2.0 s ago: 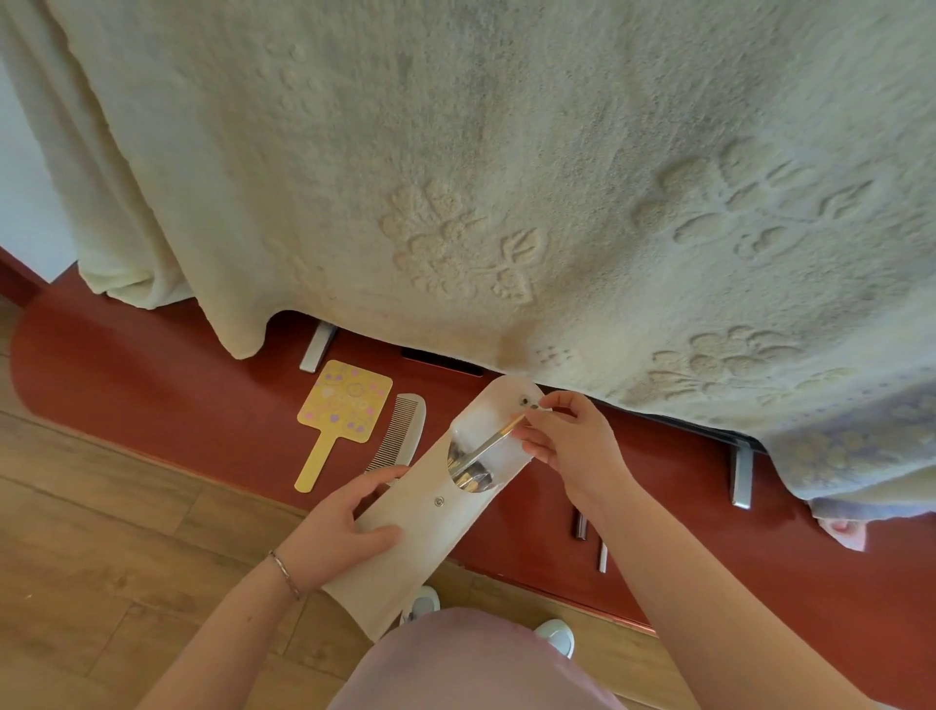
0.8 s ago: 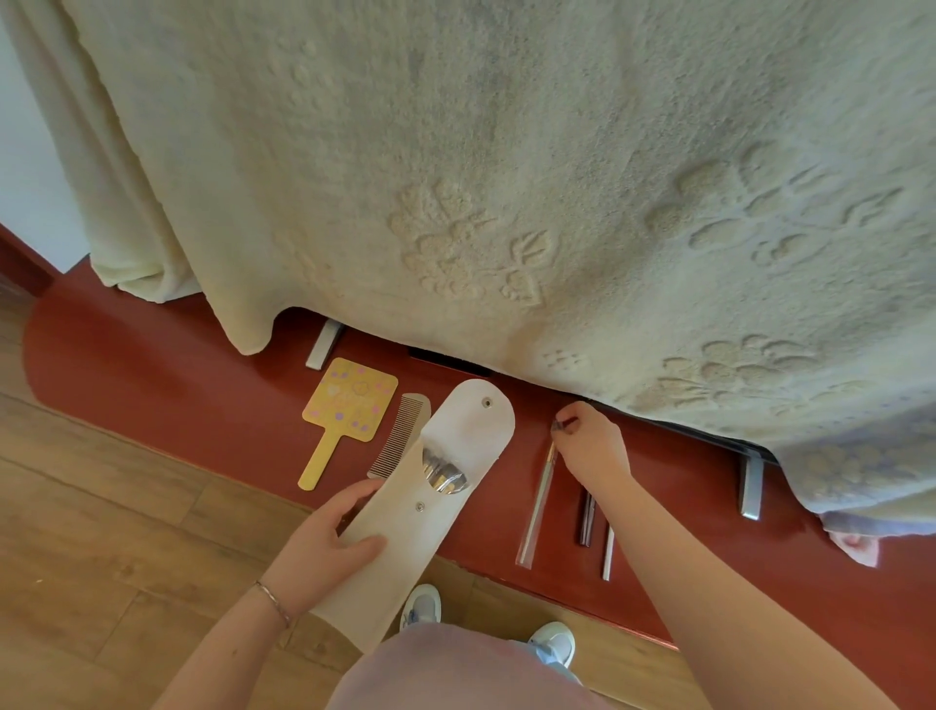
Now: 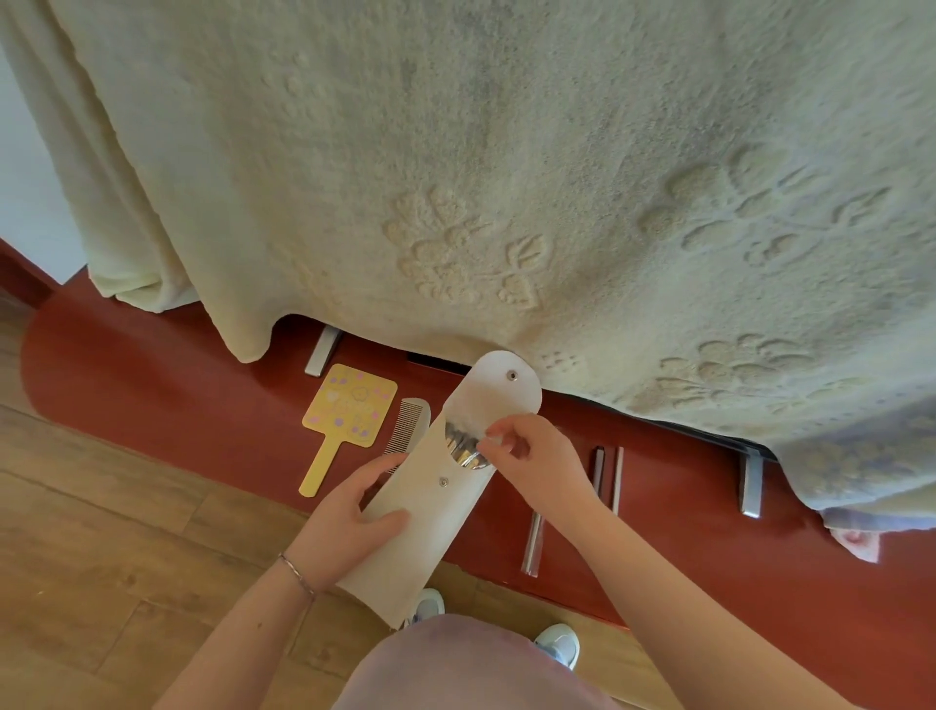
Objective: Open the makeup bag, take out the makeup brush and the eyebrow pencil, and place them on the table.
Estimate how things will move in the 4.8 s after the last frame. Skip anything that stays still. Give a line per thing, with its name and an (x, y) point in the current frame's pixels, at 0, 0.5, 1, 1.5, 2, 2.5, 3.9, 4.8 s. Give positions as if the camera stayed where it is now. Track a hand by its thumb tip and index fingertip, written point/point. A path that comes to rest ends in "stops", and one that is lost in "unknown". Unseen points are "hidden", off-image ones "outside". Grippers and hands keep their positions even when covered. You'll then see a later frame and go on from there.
cream snap-flap makeup pouch: (434, 495) (428, 499) (422, 503) (419, 504) (418, 506) (401, 511) stops
dark-tipped makeup brush in clear sleeve: hidden hidden hidden (449, 457) (461, 453) (468, 450) (461, 552) (461, 552)
left hand: (410, 516)/(414, 454) (403, 518)/(409, 455) (396, 523)/(404, 460) (394, 524)/(405, 462) (391, 526)/(404, 463) (381, 528)/(389, 465) (380, 532)/(389, 471) (394, 502)/(405, 451)
right hand: (481, 441)/(484, 434) (488, 429)/(484, 431) (472, 439)/(472, 442) (497, 418)/(496, 423) (507, 416)/(509, 411) (541, 405)/(548, 395) (511, 413)/(515, 390) (435, 466)/(425, 464)

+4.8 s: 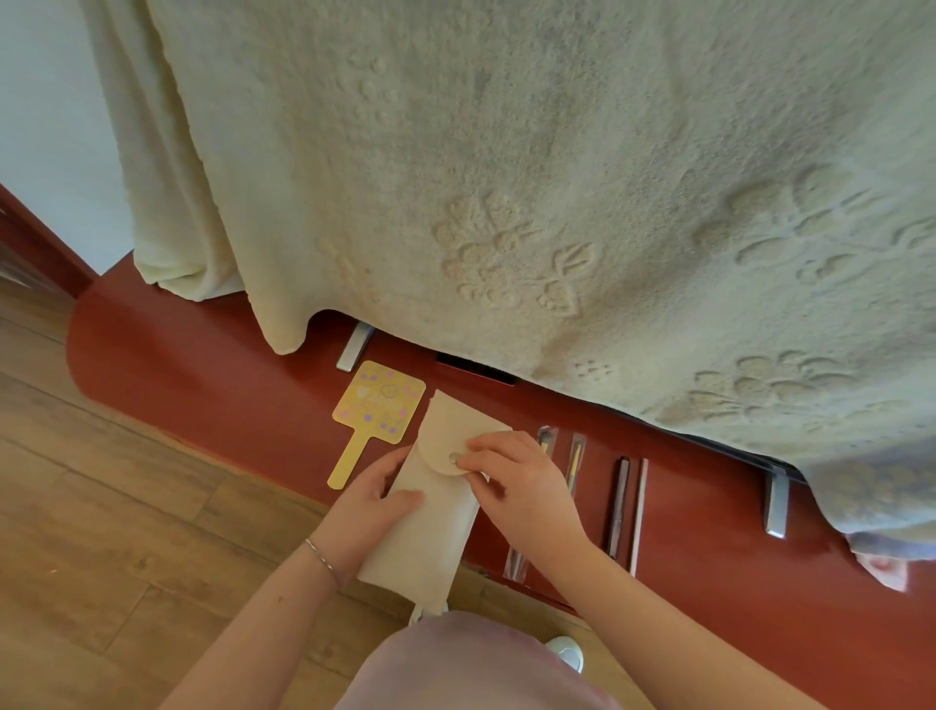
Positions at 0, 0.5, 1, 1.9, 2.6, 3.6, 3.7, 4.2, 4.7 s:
cream snap-flap makeup pouch: (439, 505) (443, 509) (456, 495) (473, 489) (490, 468) stops
dark eyebrow pencil: (617, 508) (617, 508) (617, 508) (617, 508) (617, 508) (617, 508) (617, 508) (801, 515) (875, 539)
left hand: (428, 499)/(436, 449) (451, 451)/(441, 446) (467, 439)/(462, 435) (485, 442)/(471, 423) (487, 500)/(494, 450) (589, 513)/(602, 471) (595, 516)/(605, 475) (585, 506)/(607, 475) (633, 520)/(629, 493)
right hand: (467, 465)/(456, 463) (474, 470)/(463, 465) (481, 430)/(504, 396) (491, 438)/(493, 427) (513, 432)/(519, 426) (631, 485)/(639, 493) (621, 485)/(635, 498) (610, 491)/(622, 502) (642, 510)/(630, 505)

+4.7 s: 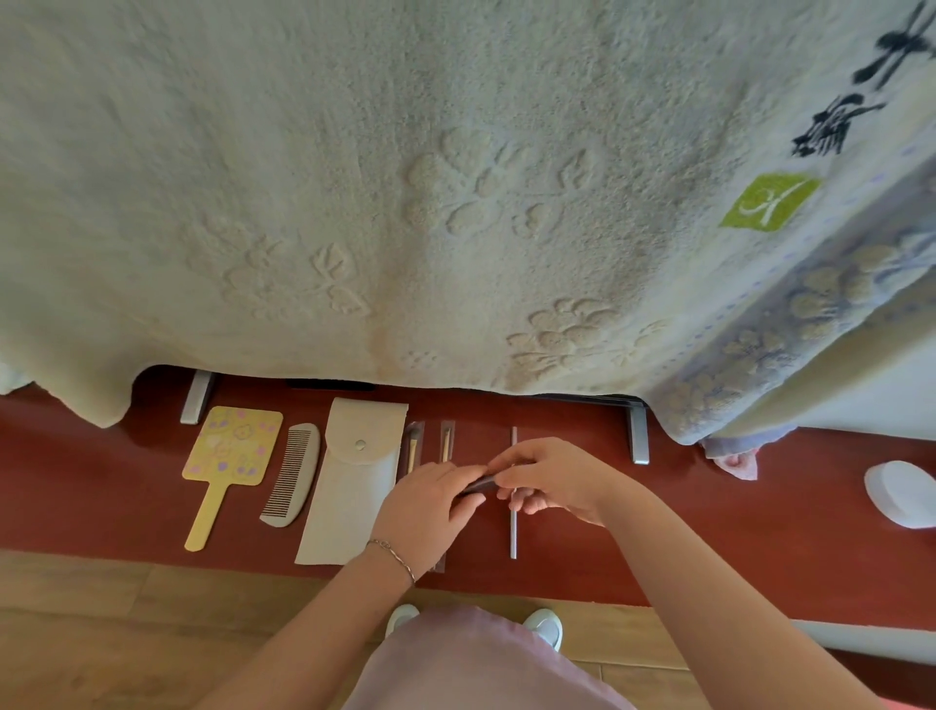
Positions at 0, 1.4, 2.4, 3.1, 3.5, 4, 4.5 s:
dark eyebrow pencil: (483, 483) (425, 496) (475, 479) (478, 481) (476, 487) (479, 472) (479, 472)
dark pencil cap: hidden (519, 433) (490, 423) stops
slim pale pink makeup pencil: (513, 515) (513, 515) (513, 515) (513, 515) (517, 492) (529, 485) (541, 496)
left hand: (488, 493)/(490, 467) (422, 497)/(430, 498) (481, 482)/(469, 459) (490, 482)/(472, 450) (487, 486)/(467, 451) (535, 486)/(521, 483) (550, 500)/(529, 517)
right hand: (494, 481)/(486, 478) (522, 414)/(519, 433) (492, 427)/(490, 413) (507, 432)/(512, 412) (513, 450)/(525, 455) (537, 448)/(532, 462) (548, 442)/(543, 457)

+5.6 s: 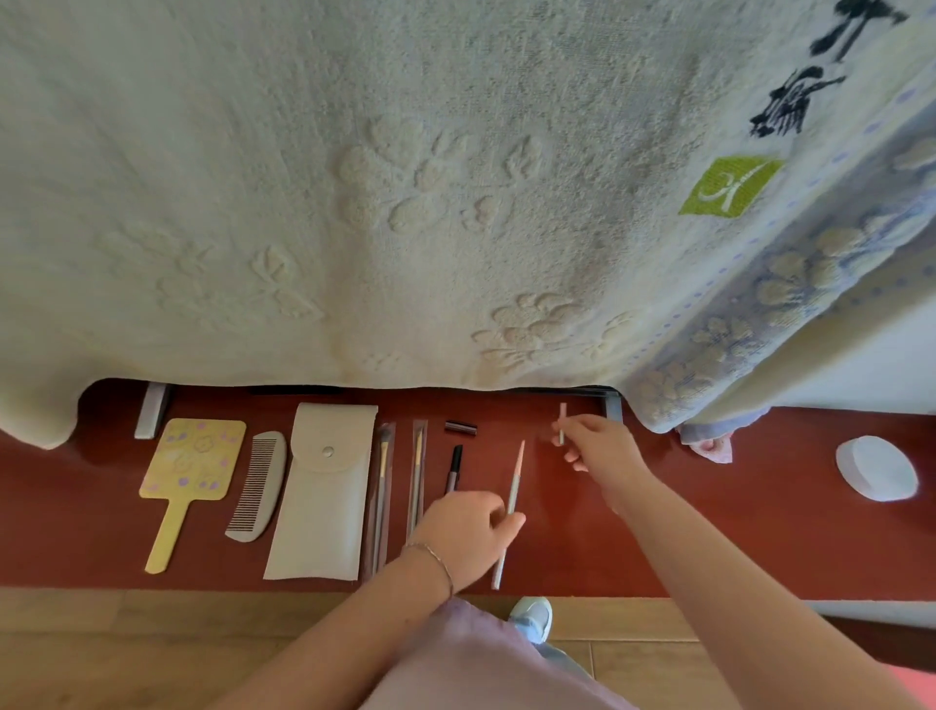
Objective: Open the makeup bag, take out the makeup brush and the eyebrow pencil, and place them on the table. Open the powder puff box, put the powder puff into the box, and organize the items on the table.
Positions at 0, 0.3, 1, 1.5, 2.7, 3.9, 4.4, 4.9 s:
slim pale pink makeup pencil: (510, 512) (499, 496) (501, 474) (504, 492) stops
slim pale pink pencil cap: (562, 423) (531, 423) (508, 425) stops
left hand: (521, 509)/(495, 532) (509, 485)/(490, 500) (505, 488)/(485, 505) (511, 495)/(485, 499) (754, 601)/(761, 554) (832, 505)/(827, 462) (854, 519)/(835, 480) (852, 483)/(857, 484)
right hand: (561, 423)/(552, 432) (532, 426)/(533, 425) (511, 427)/(510, 417) (523, 437)/(517, 416) (874, 701)/(906, 662) outside (879, 495)/(876, 427) (909, 511)/(881, 438)

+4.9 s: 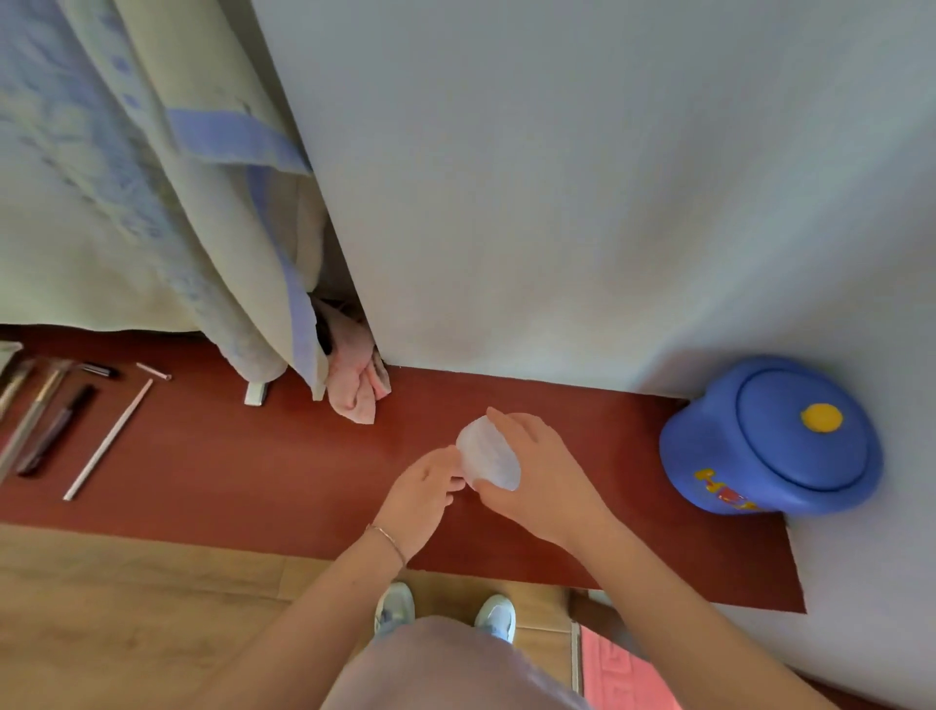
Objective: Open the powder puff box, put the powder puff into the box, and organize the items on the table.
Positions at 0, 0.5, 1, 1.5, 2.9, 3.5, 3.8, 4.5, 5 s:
round white powder puff box: (488, 454) (440, 458) (355, 477) (213, 524) (10, 441) outside outside stops
left hand: (451, 448)/(469, 452) (406, 412)/(456, 436) (320, 428)/(395, 450) (190, 485)/(260, 480) (182, 482)/(175, 422) (137, 458)/(138, 411) (109, 447)/(118, 413) (115, 449)/(119, 405) (122, 456)/(126, 409)
right hand: (476, 479)/(488, 403) (419, 477)/(441, 395) (418, 438)/(411, 409) (296, 460)/(305, 441) (216, 423)/(193, 420) (220, 403)/(215, 385) (119, 403)/(136, 390) (172, 366)/(179, 367) (180, 369)/(187, 367)

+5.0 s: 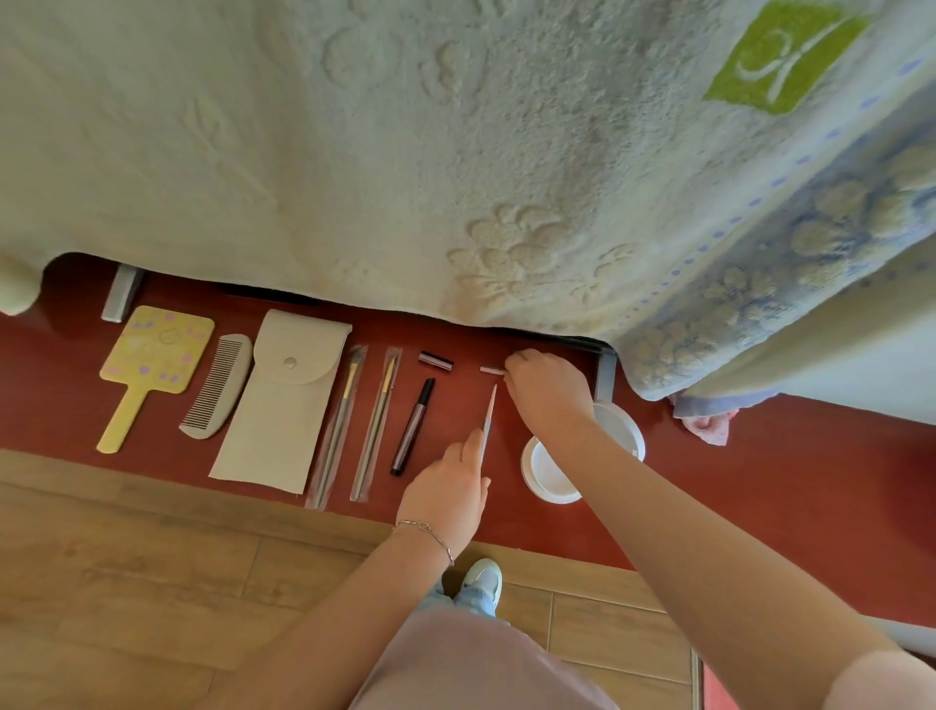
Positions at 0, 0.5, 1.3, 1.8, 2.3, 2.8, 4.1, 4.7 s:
dark eyebrow pencil: (412, 426) (412, 426) (423, 429) (427, 430) (426, 431) (393, 454) stops
slim pale pink makeup pencil: (484, 439) (483, 447) (457, 466) stops
left hand: (490, 462)/(481, 410) (494, 463)/(476, 408) (432, 435)/(421, 390) (439, 439)/(430, 393) (442, 443)/(425, 392) (399, 445)/(390, 415) (307, 466)/(298, 417) (305, 472)/(272, 429)
right hand: (516, 368)/(510, 364) (507, 372)/(511, 364) (451, 359)/(452, 351) (458, 362)/(459, 357) (456, 365)/(458, 353) (440, 373)/(427, 359) (351, 418)/(335, 377) (289, 441)/(264, 393)

